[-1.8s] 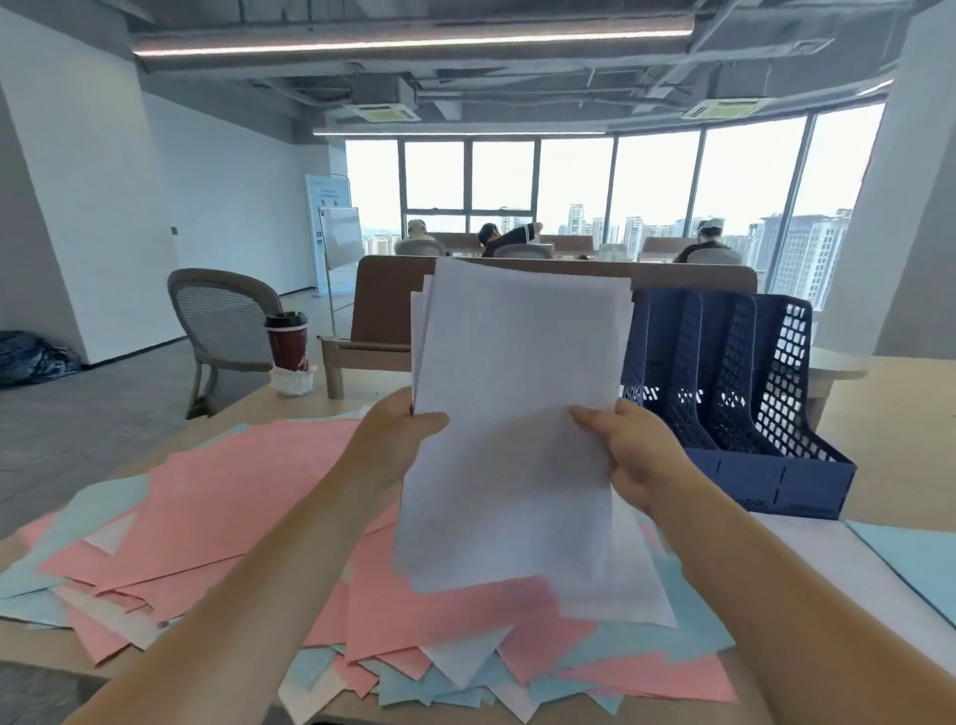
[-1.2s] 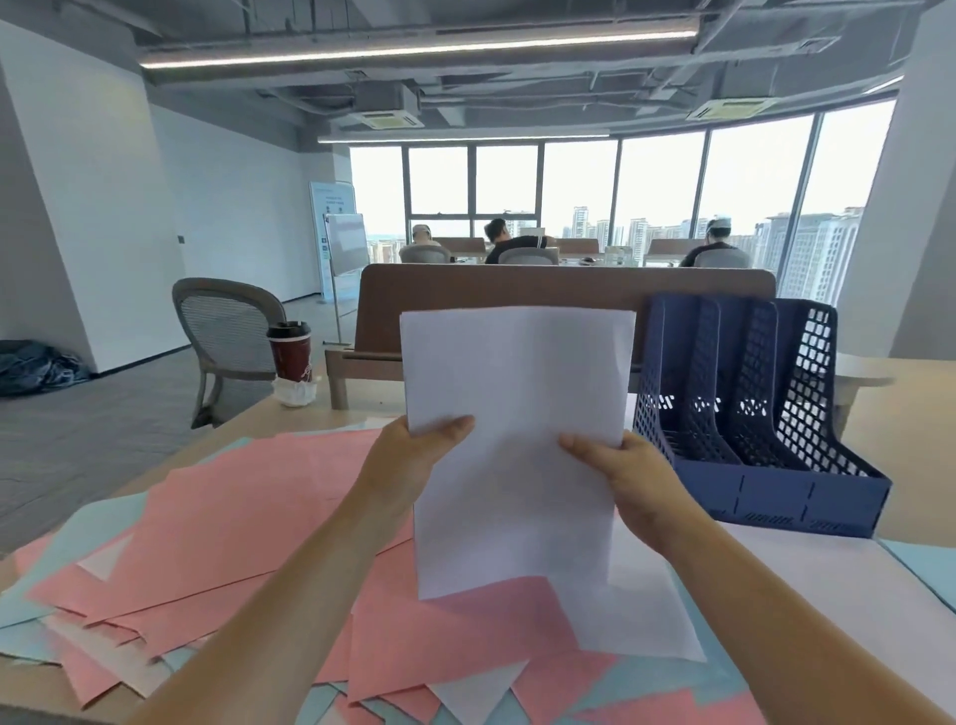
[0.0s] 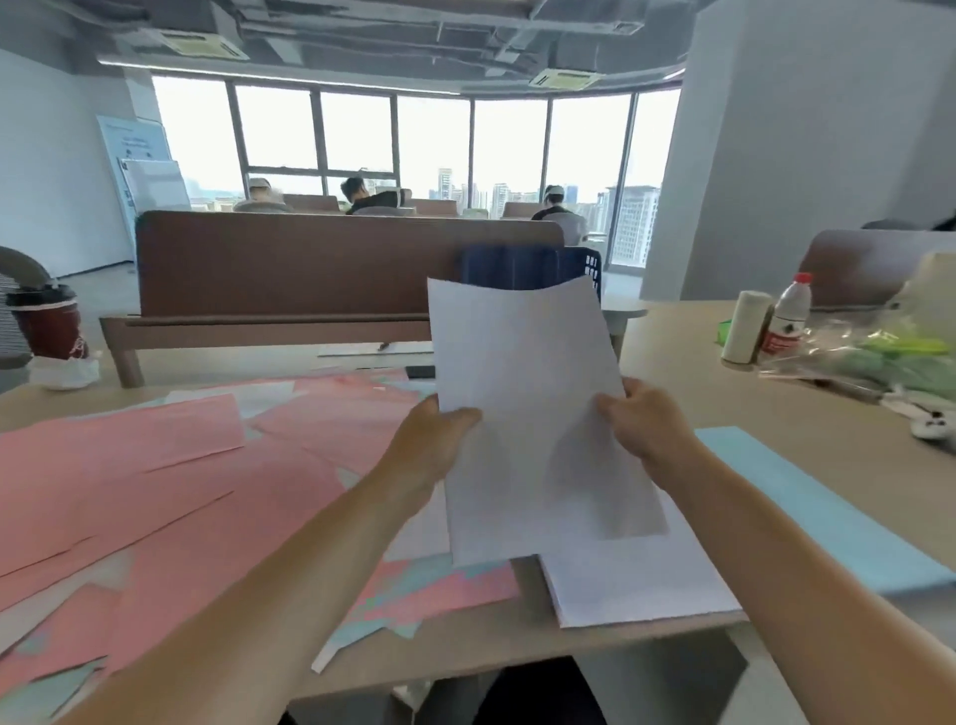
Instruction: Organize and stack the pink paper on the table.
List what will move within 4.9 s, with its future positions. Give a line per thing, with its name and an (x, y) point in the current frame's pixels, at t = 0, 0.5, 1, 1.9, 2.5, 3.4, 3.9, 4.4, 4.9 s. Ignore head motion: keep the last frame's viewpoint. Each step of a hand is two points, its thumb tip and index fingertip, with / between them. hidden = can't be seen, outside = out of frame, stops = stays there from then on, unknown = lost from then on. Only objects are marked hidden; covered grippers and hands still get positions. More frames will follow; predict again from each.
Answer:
stack of white paper: (538, 422) (632, 505) (624, 521) (611, 529) (576, 508) hidden hidden hidden hidden
stack of pink paper: (45, 501) (45, 501) (45, 501) (45, 501) (45, 501) outside outside outside outside
left hand: (483, 416)/(488, 410) (553, 486)/(558, 469) (536, 481)/(537, 486) (548, 476)/(540, 473) (285, 461)/(300, 458) outside outside outside outside
right hand: (604, 408)/(594, 406) (676, 475)/(678, 473) (670, 481)/(672, 480) (649, 477)/(658, 475) (331, 465)/(347, 449) (17, 468)/(44, 473) outside/(17, 464) (92, 462)/(99, 455) (126, 439)/(133, 430)

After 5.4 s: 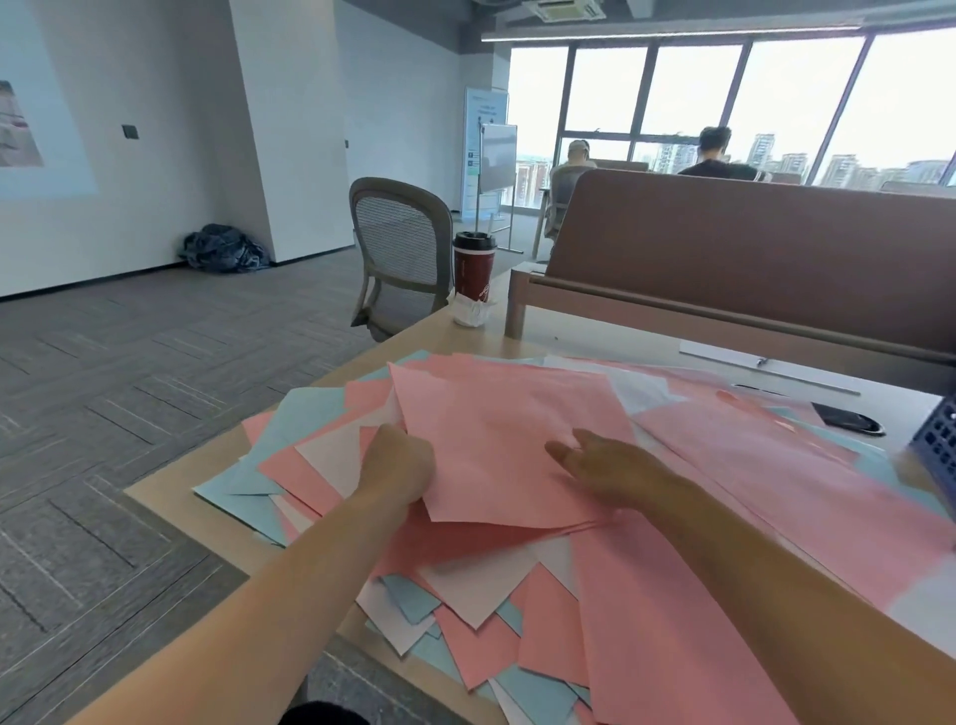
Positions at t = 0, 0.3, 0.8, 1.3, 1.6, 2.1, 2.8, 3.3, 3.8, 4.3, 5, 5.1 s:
stack of pink paper: (500, 448) (515, 447) (538, 430) (533, 427) (529, 426) (528, 405) (544, 441) (561, 461) (547, 459) (548, 484) (518, 480) (514, 484)
left hand: (421, 453)/(426, 449) (431, 450)/(431, 431) (453, 419)/(455, 402) (452, 424)/(455, 403) (454, 423)/(457, 404) (454, 411)/(452, 390) (445, 442)/(436, 415) (458, 453)/(444, 430) (450, 463)/(435, 444) (464, 449)/(461, 446) (432, 454)/(435, 435) (423, 451)/(424, 438)
right hand: (547, 438)/(574, 425) (579, 431)/(604, 447) (612, 427)/(616, 434) (606, 423)/(606, 425) (600, 416)/(607, 416) (590, 403)/(598, 406) (636, 443)/(631, 445) (654, 441)/(673, 424) (658, 464)/(653, 463) (610, 460)/(629, 471) (621, 487)/(615, 492) (623, 490)/(615, 497)

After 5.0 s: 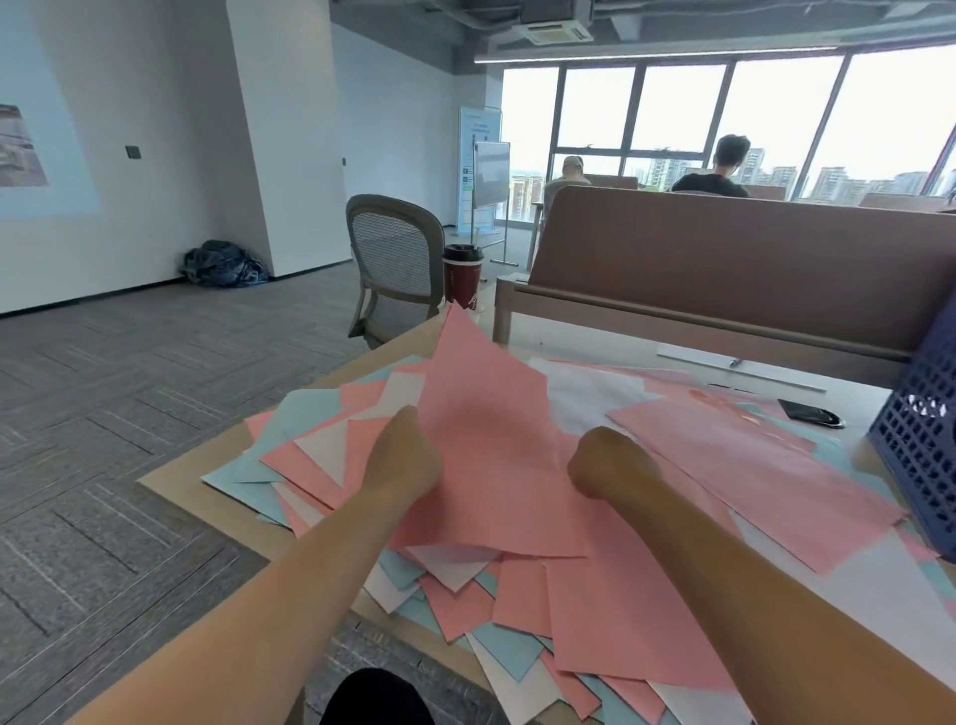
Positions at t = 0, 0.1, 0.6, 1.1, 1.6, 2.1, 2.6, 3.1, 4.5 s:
stack of pink paper: (490, 456) (488, 459) (511, 469) (577, 501) (589, 510) (609, 529) (657, 556) (662, 559) (712, 501)
left hand: (419, 442)/(423, 427) (411, 439)/(413, 429) (434, 438)/(434, 440) (499, 450)/(497, 457) (509, 470)/(509, 474) (532, 482)/(527, 482) (581, 500)/(566, 495) (592, 517)/(576, 503) (653, 493)/(648, 469)
right hand: (592, 471)/(585, 475) (594, 475)/(586, 479) (639, 451)/(630, 452) (702, 446)/(692, 438) (715, 477)/(738, 470) (746, 526)/(728, 521) (747, 507)/(756, 517) (735, 537)/(749, 524) (789, 486)/(823, 505)

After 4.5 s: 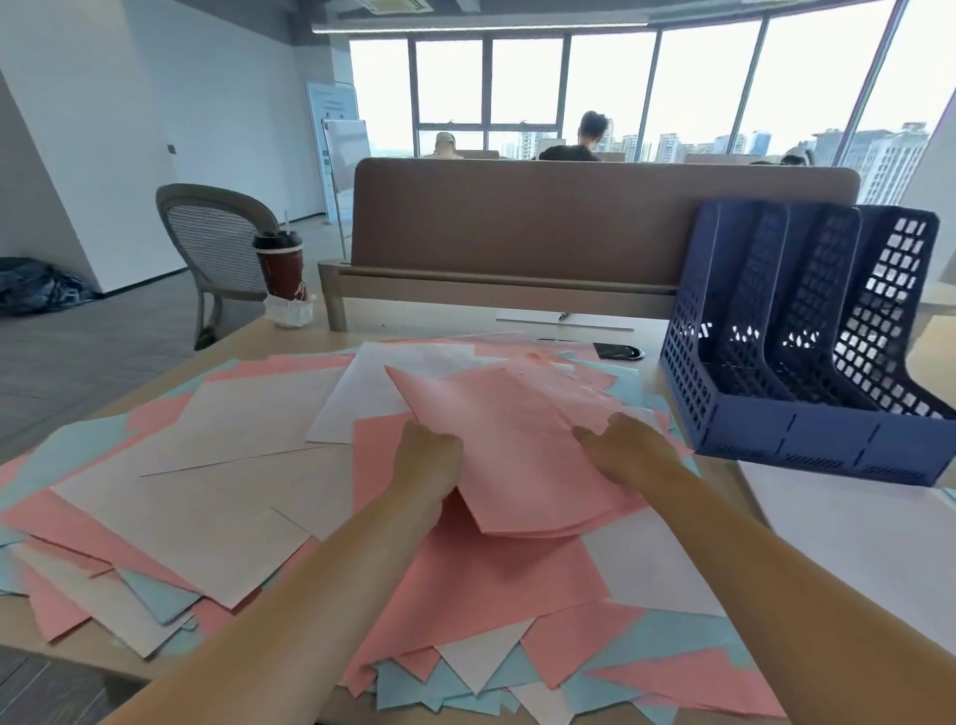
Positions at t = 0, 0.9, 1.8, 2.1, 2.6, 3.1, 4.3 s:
stack of pink paper: (515, 448) (538, 428) (452, 488) (462, 493) (473, 408) (471, 375) (506, 341)
left hand: (454, 454)/(456, 432) (513, 432)/(512, 423) (364, 503)/(370, 501) (370, 485)/(370, 479) (378, 434)/(395, 405) (399, 303)/(389, 297) (444, 389)/(446, 380)
right hand: (576, 420)/(611, 430) (588, 420)/(618, 419) (494, 495)/(532, 489) (506, 480)/(537, 487) (553, 433)/(540, 422) (518, 336)/(531, 329) (549, 390)/(548, 393)

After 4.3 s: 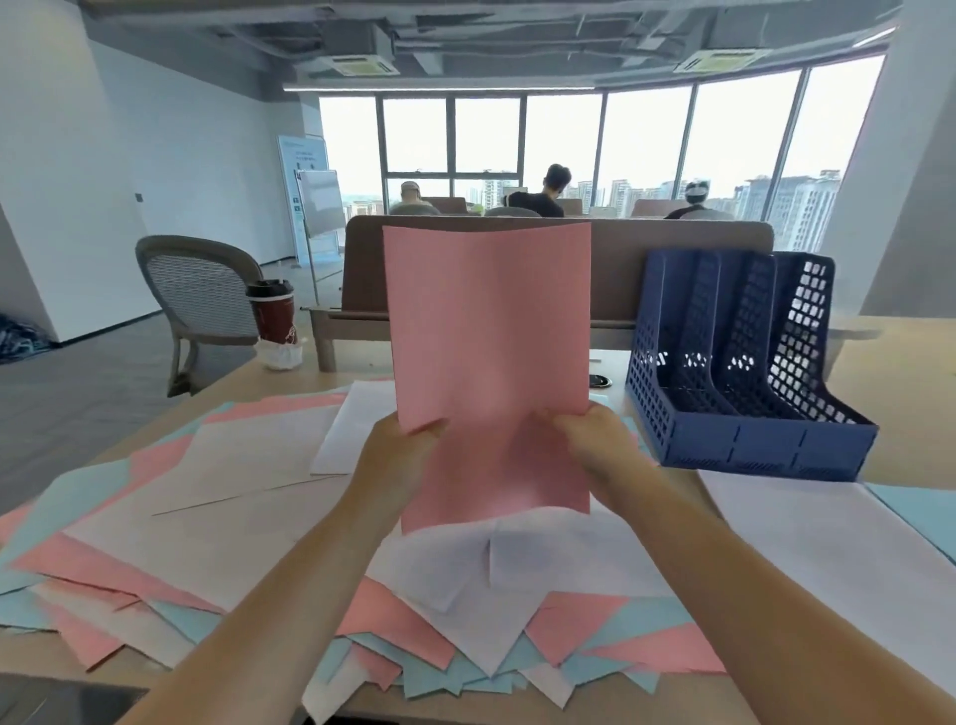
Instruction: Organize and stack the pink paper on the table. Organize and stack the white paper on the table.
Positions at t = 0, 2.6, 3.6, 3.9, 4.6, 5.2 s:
stack of pink paper: (491, 374) outside outside outside hidden hidden
left hand: (446, 416)/(448, 408) outside outside outside/(955, 466) (431, 472)/(439, 471) (341, 470)/(343, 454)
right hand: (535, 413)/(534, 416) outside outside outside (479, 483)/(485, 468) (402, 488)/(425, 458)

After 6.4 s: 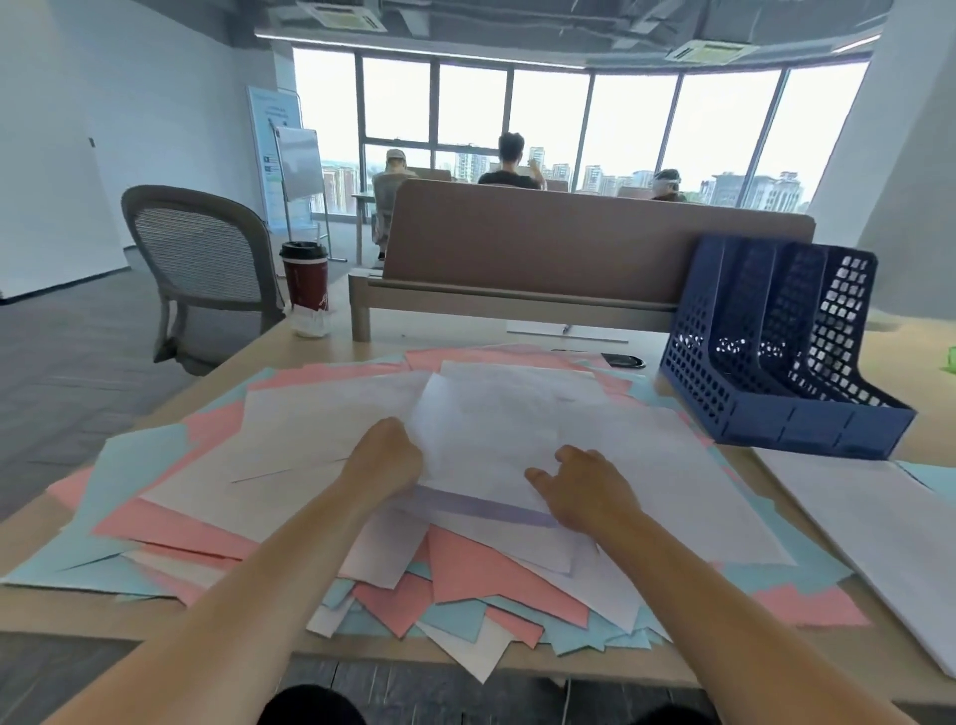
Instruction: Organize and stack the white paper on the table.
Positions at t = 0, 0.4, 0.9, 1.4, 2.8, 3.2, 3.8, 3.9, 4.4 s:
bunch of white paper sheets: (485, 448) (483, 454) (484, 428) (537, 452) (586, 437) (439, 412) (359, 417) (360, 414) (386, 417)
left hand: (401, 463)/(408, 456) (408, 452)/(413, 454) (406, 448)/(420, 447) (468, 471)/(480, 470) (532, 453)/(535, 453) (357, 444)/(372, 432) (286, 425)/(295, 413) (287, 426)/(296, 413) (295, 427)/(308, 416)
right hand: (532, 464)/(559, 457) (525, 469)/(554, 467) (551, 447)/(582, 444) (598, 449)/(636, 458) (637, 457)/(667, 452) (487, 421)/(503, 439) (421, 408)/(434, 413) (426, 412)/(437, 414) (477, 417)/(476, 407)

